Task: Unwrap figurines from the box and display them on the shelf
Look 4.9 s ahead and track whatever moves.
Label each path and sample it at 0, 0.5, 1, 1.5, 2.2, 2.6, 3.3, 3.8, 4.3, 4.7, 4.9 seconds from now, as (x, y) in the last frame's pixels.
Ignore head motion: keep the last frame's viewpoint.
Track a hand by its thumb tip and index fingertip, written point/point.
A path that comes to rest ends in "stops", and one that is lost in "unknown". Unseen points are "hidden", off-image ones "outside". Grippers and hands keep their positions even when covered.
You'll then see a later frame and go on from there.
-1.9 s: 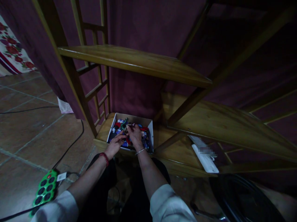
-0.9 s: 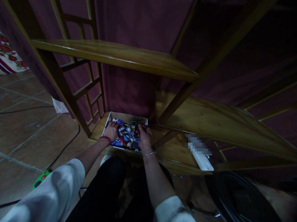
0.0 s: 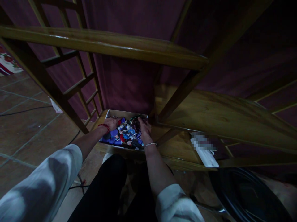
dark green and bronze figurine: (136, 122) (133, 122) (132, 122) (131, 122) (130, 123) (131, 122) (132, 122) (129, 122) (122, 123) (116, 122) (115, 123)
left hand: (119, 123)/(123, 117) (116, 130)/(119, 124) (116, 130)/(118, 125) (119, 135)/(120, 123) (122, 133)/(120, 123) (122, 133)/(123, 125) (123, 132)/(125, 127) (121, 131)/(122, 129) (116, 126)/(119, 124) (118, 128)/(114, 120) (116, 128)/(113, 121)
right hand: (140, 119)/(140, 119) (136, 120)/(135, 118) (134, 120)/(134, 117) (132, 121)/(132, 118) (131, 121)/(131, 118) (134, 120)/(134, 118) (135, 119)/(135, 117) (131, 120)/(132, 116) (124, 123)/(124, 118) (120, 128)/(118, 120) (121, 130)/(117, 121)

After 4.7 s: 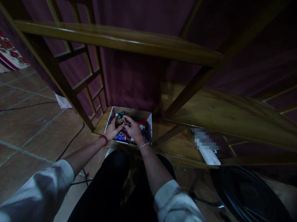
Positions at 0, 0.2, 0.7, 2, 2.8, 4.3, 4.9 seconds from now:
left hand: (123, 125)/(118, 116) (121, 124)/(118, 117) (119, 121)/(115, 118) (138, 134)/(136, 125) (130, 131)/(131, 124) stops
right hand: (125, 124)/(123, 116) (125, 126)/(122, 118) (135, 125)/(136, 121) unknown

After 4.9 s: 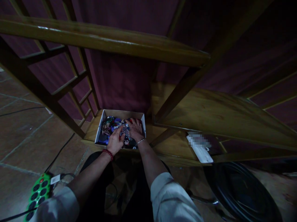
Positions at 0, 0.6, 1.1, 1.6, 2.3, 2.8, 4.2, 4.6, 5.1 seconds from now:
small figurine with round blue base: hidden hidden hidden hidden hidden (135, 138) (136, 131) (135, 129) (132, 122)
right hand: (128, 129)/(126, 121) (128, 128)/(129, 125) (128, 130)/(130, 126) (129, 128)/(131, 128) (133, 143)/(134, 133) (133, 144)/(135, 131) (137, 139)/(135, 133) (136, 141)/(134, 132) (137, 139)/(134, 129)

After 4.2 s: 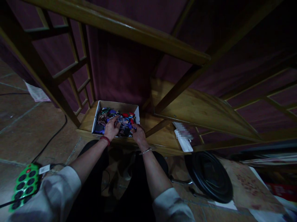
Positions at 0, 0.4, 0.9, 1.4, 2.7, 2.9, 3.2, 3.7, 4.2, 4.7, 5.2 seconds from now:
small figurine with round blue base: (132, 123) (132, 121) (129, 114) (129, 114) (129, 114) (130, 114) (125, 116) hidden hidden hidden hidden
right hand: (133, 130)/(131, 124) (132, 132)/(131, 124) (133, 130)/(131, 121) (132, 127)/(128, 124) (130, 126)/(126, 116) (131, 125)/(130, 114) (130, 125)/(125, 117) (131, 123)/(129, 115) (130, 120)/(129, 114) (130, 119)/(127, 116) (124, 122)/(124, 118)

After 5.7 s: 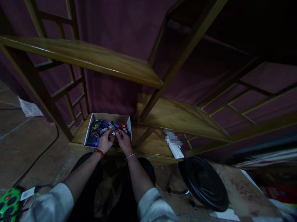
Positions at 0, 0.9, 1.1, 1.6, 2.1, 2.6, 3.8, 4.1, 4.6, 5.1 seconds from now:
clear deer figurine with white antlers: (114, 132) (116, 133) (117, 131) (118, 133) (110, 138) (102, 139) (101, 136) (101, 135) (100, 137) (100, 139)
left hand: (113, 136)/(114, 128) (114, 137)/(115, 132) (115, 136)/(115, 130) (117, 138)/(115, 131) (104, 145)/(105, 137) (94, 147)/(96, 135) (81, 143)/(88, 137) (92, 149)/(92, 133) (90, 144)/(94, 130) (90, 146)/(96, 129)
right hand: (118, 133)/(117, 130) (119, 133)/(118, 130) (121, 132)/(118, 130) (124, 136)/(120, 132) (118, 146)/(119, 135) (112, 147)/(113, 135) (105, 146)/(109, 133) (103, 147)/(109, 134) (108, 150)/(107, 133) (104, 155)/(106, 132)

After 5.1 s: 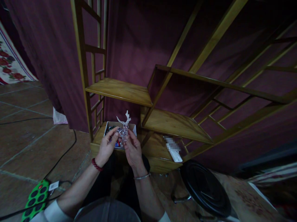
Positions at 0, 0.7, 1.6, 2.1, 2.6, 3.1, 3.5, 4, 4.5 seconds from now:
clear deer figurine with white antlers: (123, 131) (122, 130) (123, 131) (127, 134) (134, 134) (146, 134) (153, 135) (161, 134) (178, 132)
left hand: (119, 134)/(119, 128) (117, 134)/(120, 129) (121, 136)/(121, 129) (123, 137)/(124, 129) (131, 137)/(133, 132) (143, 140)/(145, 134) (152, 140)/(153, 133) (157, 138)/(160, 132) (173, 138)/(173, 131)
right hand: (127, 136)/(126, 129) (123, 139)/(124, 130) (122, 141)/(127, 130) (127, 143)/(131, 132) (135, 144)/(138, 133) (147, 144)/(148, 134) (155, 143)/(154, 134) (165, 143)/(162, 134) (179, 142)/(178, 132)

